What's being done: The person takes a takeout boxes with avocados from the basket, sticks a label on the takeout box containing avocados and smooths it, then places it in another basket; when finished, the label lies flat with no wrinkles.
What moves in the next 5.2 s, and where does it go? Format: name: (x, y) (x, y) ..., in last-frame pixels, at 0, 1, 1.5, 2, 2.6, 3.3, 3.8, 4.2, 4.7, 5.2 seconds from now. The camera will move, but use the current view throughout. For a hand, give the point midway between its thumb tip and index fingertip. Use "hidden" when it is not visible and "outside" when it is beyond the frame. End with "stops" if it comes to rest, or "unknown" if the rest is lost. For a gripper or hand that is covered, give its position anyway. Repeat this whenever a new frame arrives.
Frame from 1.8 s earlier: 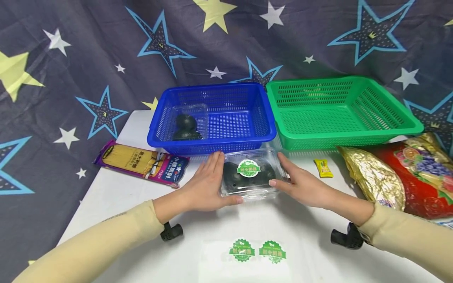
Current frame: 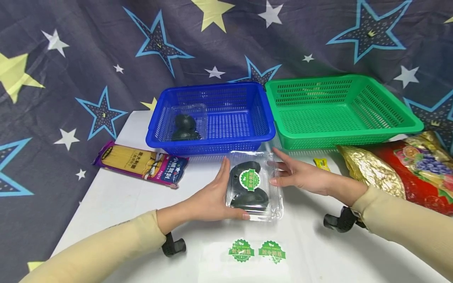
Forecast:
clear plastic box of avocados: (253, 186) (264, 187) (342, 168) (359, 93) (302, 113) (301, 116) (301, 117) (302, 119) (294, 123) hidden
left hand: (245, 185) (257, 173) (289, 135) (294, 140) stops
right hand: (278, 164) (293, 177) (372, 152) (405, 79) (321, 101) (323, 113) (321, 118) (322, 113) (291, 111) (236, 110)

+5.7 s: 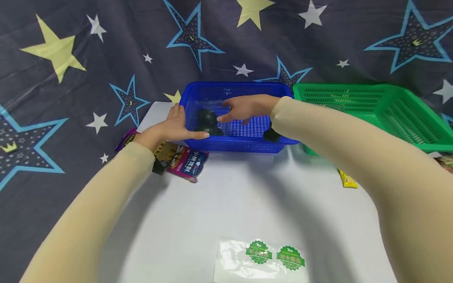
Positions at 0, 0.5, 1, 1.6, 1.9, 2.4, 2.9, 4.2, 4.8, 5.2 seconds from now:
clear plastic box of avocados: (210, 120) (208, 119) (209, 115) (216, 116) (232, 90) (255, 169) (261, 185) (261, 185) (264, 181) (266, 184)
left hand: (200, 119) (200, 119) (200, 119) (200, 119) (201, 119) (200, 119) (201, 119) (203, 111) (249, 178) (253, 180)
right hand: (226, 113) (224, 115) (220, 104) (221, 98) (250, 74) (286, 156) (287, 177) (287, 180) (289, 175) (295, 159)

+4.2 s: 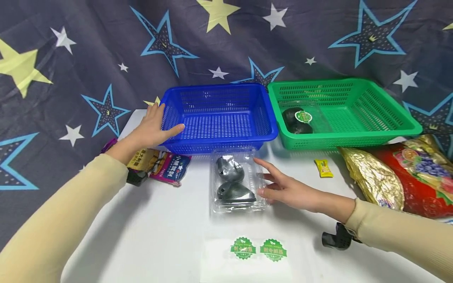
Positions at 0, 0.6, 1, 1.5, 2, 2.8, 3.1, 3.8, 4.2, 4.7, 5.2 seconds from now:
clear plastic box of avocados: (237, 182) (240, 177) (243, 179) (245, 184) (244, 181) (245, 177) (248, 176) (248, 176) (243, 174) stops
left hand: (180, 115) (228, 176) (232, 177) (235, 175) (228, 167) (220, 171) (224, 173) unknown
right hand: (263, 175) (264, 170) (271, 154) (270, 158) (281, 174) (281, 167) (282, 166) (282, 165) (293, 173) (270, 224) (281, 194)

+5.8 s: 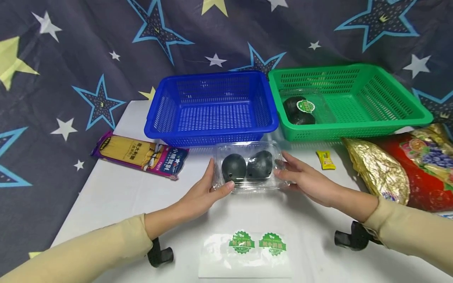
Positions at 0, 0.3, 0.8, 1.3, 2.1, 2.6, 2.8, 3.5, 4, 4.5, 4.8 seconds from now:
round green sticker label: (242, 242) (242, 242) (242, 242) (242, 242) (242, 242) (242, 246) (241, 245) (245, 244) (233, 230) (257, 152) (251, 156)
left hand: (227, 169) (226, 169) (226, 170) (221, 204) unknown
right hand: (285, 161) (284, 160) (285, 159) (255, 206) (239, 245) (243, 247) (242, 248) (249, 242) (243, 222) (258, 151) (251, 155)

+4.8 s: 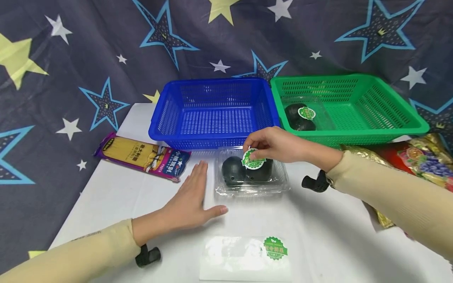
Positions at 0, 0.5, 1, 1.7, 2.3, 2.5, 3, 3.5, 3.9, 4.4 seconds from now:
left hand: (225, 187) (243, 169) unknown
right hand: (254, 158) (250, 161) (249, 162) (259, 171) (262, 189) (254, 189) (245, 179) (255, 177) (263, 186) (250, 187)

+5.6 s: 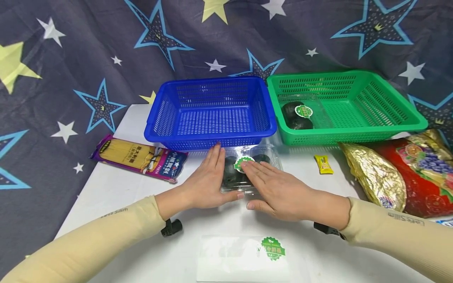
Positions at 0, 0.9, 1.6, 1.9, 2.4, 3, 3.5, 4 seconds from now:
right hand: (251, 186) (250, 184) (239, 186) (245, 185) (253, 182) (244, 177) (257, 190) (247, 190)

